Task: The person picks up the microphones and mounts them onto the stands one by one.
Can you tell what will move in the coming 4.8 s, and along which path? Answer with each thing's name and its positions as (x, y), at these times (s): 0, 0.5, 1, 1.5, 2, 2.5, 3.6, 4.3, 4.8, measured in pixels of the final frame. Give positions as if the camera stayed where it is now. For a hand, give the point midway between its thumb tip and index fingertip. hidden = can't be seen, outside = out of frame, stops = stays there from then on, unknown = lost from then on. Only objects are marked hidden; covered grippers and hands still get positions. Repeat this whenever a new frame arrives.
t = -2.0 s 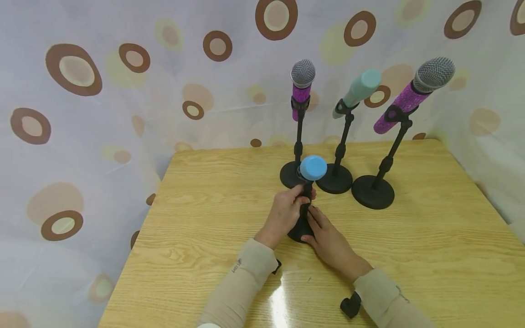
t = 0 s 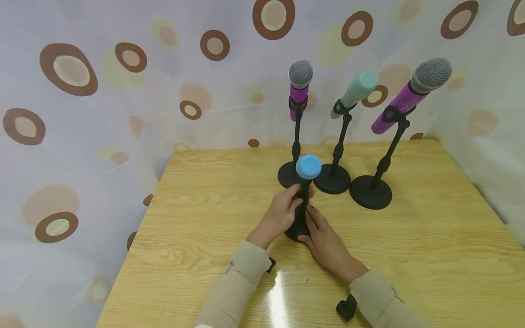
black stand with blue microphone: (305, 185) (305, 185) (305, 185) (305, 185) (305, 182) (306, 172) (308, 161) stops
left hand: (312, 192) (312, 195) (311, 191) (314, 192) (315, 187) (316, 179) (318, 167) stops
right hand: (308, 222) (307, 222) (307, 222) (308, 222) (308, 221) (307, 222) (308, 206) (311, 198) (312, 195)

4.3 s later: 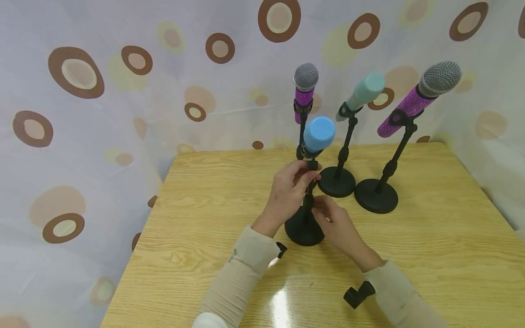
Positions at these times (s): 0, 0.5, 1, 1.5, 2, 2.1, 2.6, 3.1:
left hand: (323, 171) (323, 171) (323, 171) (322, 172) (319, 192) (319, 195) (320, 196) (326, 199)
right hand: (316, 202) (317, 198) (316, 199) (313, 200) (313, 201) (313, 205) (310, 217) (313, 215)

